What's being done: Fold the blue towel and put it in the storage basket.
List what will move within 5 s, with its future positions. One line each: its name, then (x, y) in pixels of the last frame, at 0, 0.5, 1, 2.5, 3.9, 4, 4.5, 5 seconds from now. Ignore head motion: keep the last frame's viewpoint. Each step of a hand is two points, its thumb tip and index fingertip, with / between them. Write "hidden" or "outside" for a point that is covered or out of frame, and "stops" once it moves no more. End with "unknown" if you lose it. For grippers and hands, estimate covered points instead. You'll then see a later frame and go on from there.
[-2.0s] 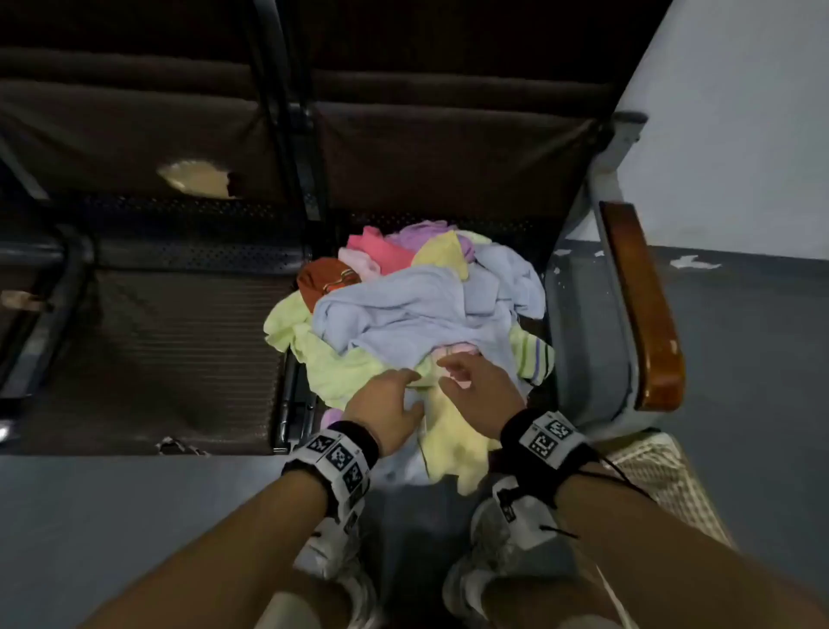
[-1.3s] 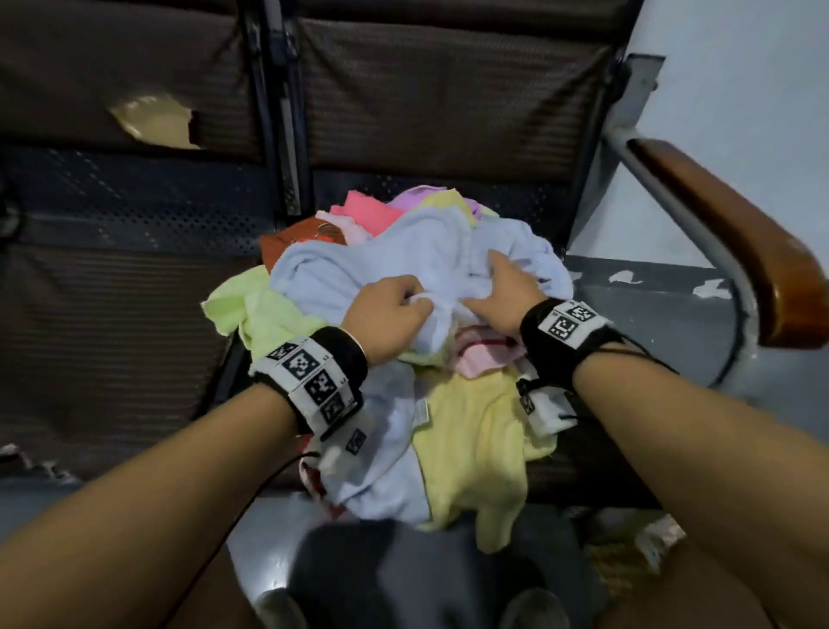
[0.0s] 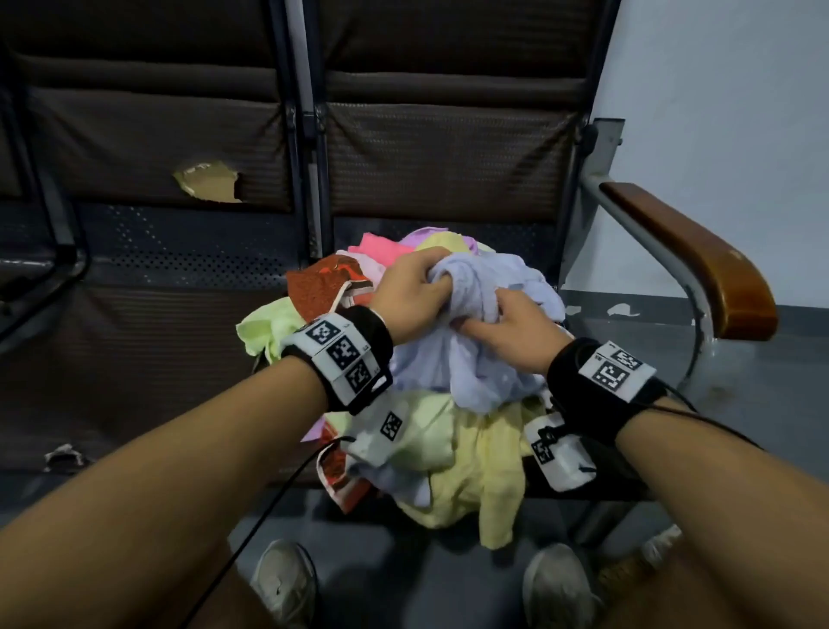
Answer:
light blue towel: (466, 324) (474, 302) (449, 341) (456, 342) (441, 342) (440, 343) (441, 343) (446, 348)
left hand: (450, 278)/(461, 276) (423, 287)/(428, 300) (382, 306)/(389, 293) (399, 292)/(422, 291) (374, 254)/(393, 243) (368, 264)/(387, 249) (349, 268)/(362, 272) (355, 279)/(361, 281)
right hand: (455, 320)/(450, 306) (486, 292)/(526, 238) (483, 271)/(490, 296) (511, 283)/(502, 277) (455, 364)/(501, 369) (464, 369)/(512, 375) (506, 353)/(546, 371) (521, 346)/(554, 370)

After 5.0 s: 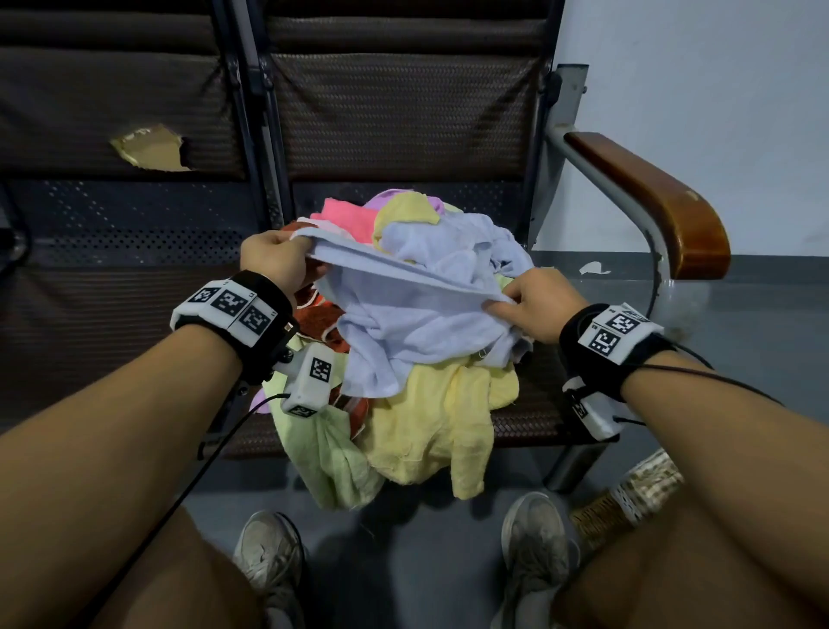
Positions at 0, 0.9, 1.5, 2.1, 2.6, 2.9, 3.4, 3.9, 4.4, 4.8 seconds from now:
light blue towel: (412, 309) (397, 303) (404, 298) (436, 217) (425, 230) (446, 248) (456, 254) (448, 126) (430, 315) (429, 320)
left hand: (310, 241)/(317, 242) (277, 241)/(291, 257) (253, 204)/(269, 232) (269, 89)/(268, 85) (281, 60)/(288, 114) (445, 90)/(448, 129) (411, 132)/(435, 146) outside (372, 347)/(373, 342) (381, 278)/(380, 283)
right hand: (485, 301)/(518, 322) (497, 282)/(497, 295) (520, 263)/(516, 264) (582, 59)/(603, 104) (534, 86)/(532, 124) (455, 73)/(440, 110) (486, 116)/(490, 103) (544, 4)/(548, 40) (485, 348)/(492, 363) (480, 290)/(487, 293)

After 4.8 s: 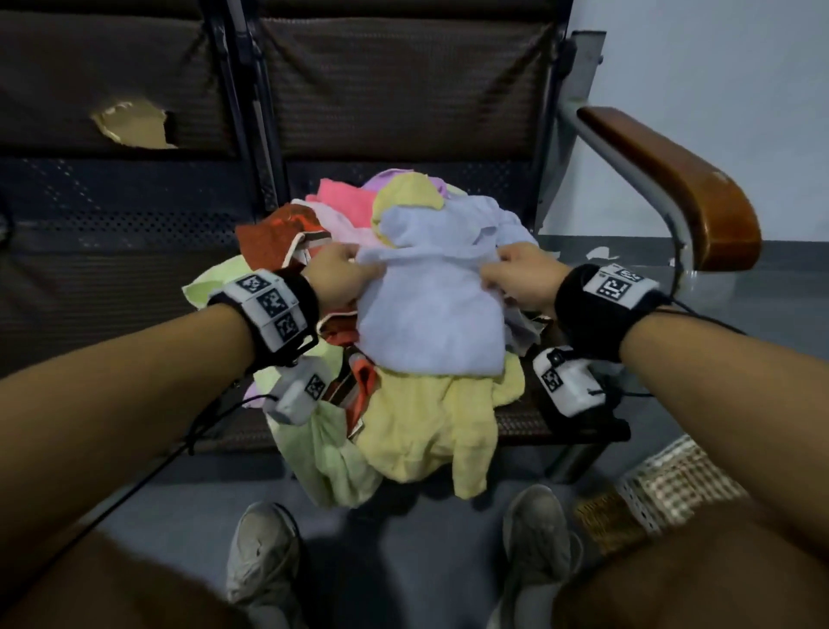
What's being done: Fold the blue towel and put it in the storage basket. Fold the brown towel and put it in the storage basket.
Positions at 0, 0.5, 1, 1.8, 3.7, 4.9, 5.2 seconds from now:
light blue towel: (431, 311) (428, 296) (433, 325) (469, 306) (694, 524) hidden hidden
brown towel with orange border: (278, 240) (278, 240) (278, 240) (278, 240) hidden (285, 257) (324, 266)
left hand: (380, 266)/(379, 272) (396, 342)/(400, 310) (387, 300)/(370, 313) (454, 273)/(440, 248) (730, 480)/(714, 482) (331, 300)/(326, 302) (366, 252)/(379, 245)
right hand: (485, 280)/(493, 283) (448, 323)/(452, 310) (477, 315)/(481, 328) (438, 300)/(445, 252) (720, 475)/(707, 483) (371, 321)/(377, 303) (379, 280)/(368, 269)

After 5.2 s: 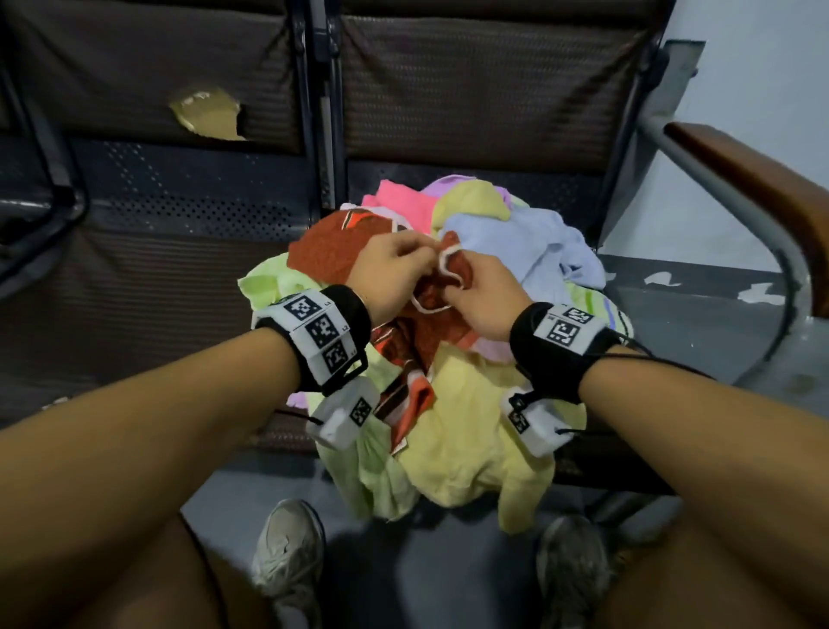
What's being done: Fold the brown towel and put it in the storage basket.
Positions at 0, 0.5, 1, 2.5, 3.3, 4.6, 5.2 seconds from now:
brown towel with orange border: (389, 272) (509, 290) (500, 335) (502, 319) (507, 305) (524, 243) (505, 224)
left hand: (434, 262)/(447, 255) (483, 268)/(475, 274) (461, 324)/(472, 285) (445, 250)/(466, 249) (506, 220)/(520, 225) (379, 156)/(405, 140) (350, 32)/(362, 90)
right hand: (442, 291)/(432, 279) (551, 263)/(568, 244) (522, 288)/(518, 276) (533, 296)/(538, 297) (468, 298)/(514, 324) (620, 205)/(601, 221) (697, 91)/(681, 92)

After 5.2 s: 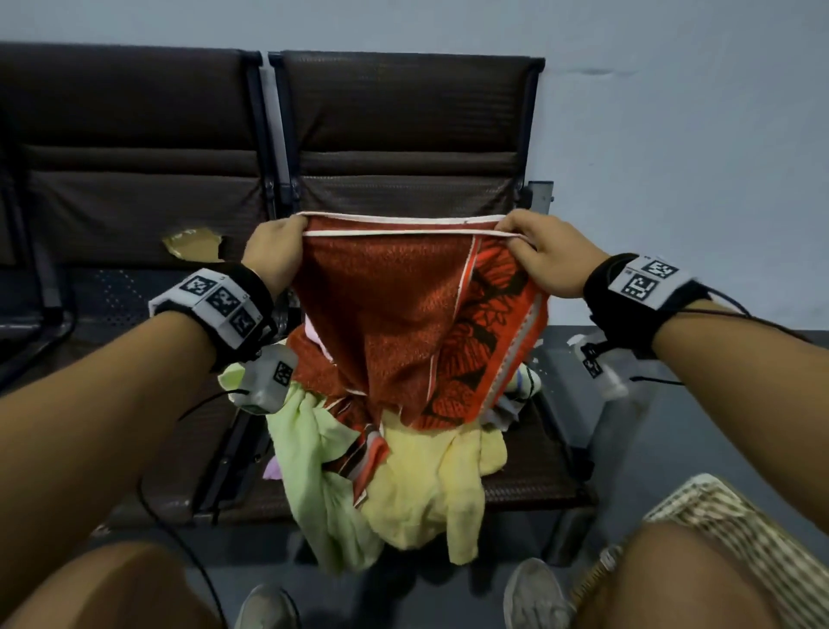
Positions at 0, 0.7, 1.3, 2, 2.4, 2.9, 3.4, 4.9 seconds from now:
brown towel with orange border: (414, 318) (426, 308) (434, 316) (434, 234) (427, 401) (430, 390) (428, 390) (515, 388)
left hand: (306, 215)/(316, 242) (347, 183)/(356, 216) (402, 254)/(419, 229) (388, 203)/(387, 186) (380, 421)/(384, 421) (408, 349)/(392, 342) (406, 429)/(406, 394) (509, 402)/(500, 384)
right hand: (506, 239)/(497, 241) (493, 212)/(497, 239) (455, 242)/(428, 238) (474, 192)/(483, 194) (461, 425)/(450, 419) (461, 359)/(464, 361) (445, 441)/(446, 396) (512, 356)/(508, 353)

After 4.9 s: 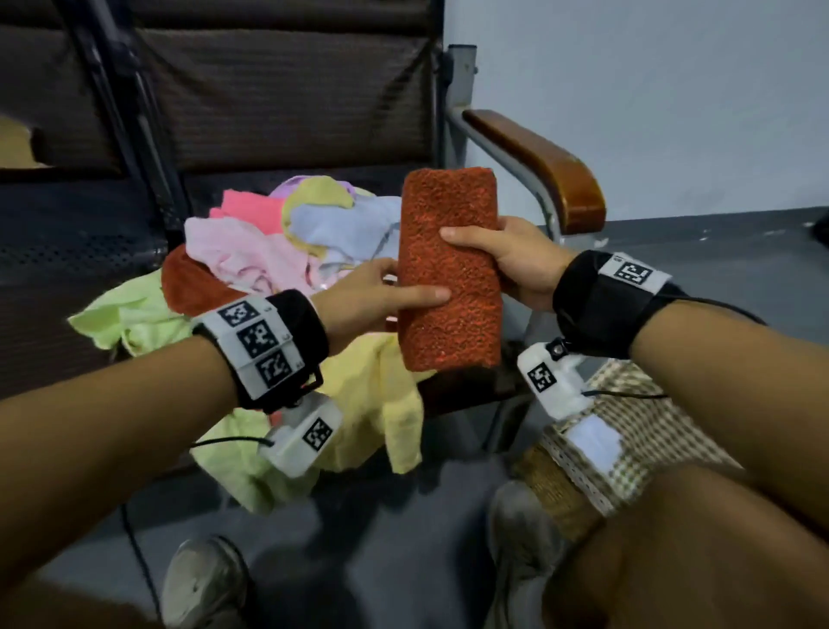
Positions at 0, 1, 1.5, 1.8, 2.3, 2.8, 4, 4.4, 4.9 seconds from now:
brown towel with orange border: (449, 268) (646, 496) (642, 499) (671, 478) hidden hidden hidden hidden hidden
brown towel with orange border: (197, 285) (197, 285) (197, 285) (197, 285) (197, 285) (223, 322) (327, 257) (325, 279) (335, 292)
left hand: (444, 291)/(433, 276) (638, 476)/(624, 476) (653, 441)/(640, 443) (649, 371)/(659, 374) (300, 294)/(306, 296) (221, 340)/(221, 336) (259, 207)/(259, 211) (310, 216)/(315, 219) (300, 226)/(298, 249)
right hand: (444, 238)/(438, 238) (665, 480)/(652, 475) (655, 461)/(650, 467) (634, 388)/(620, 392) (329, 282)/(328, 292) (261, 327)/(268, 326) (382, 188)/(374, 186) (347, 194)/(348, 212) (366, 214)/(382, 213)

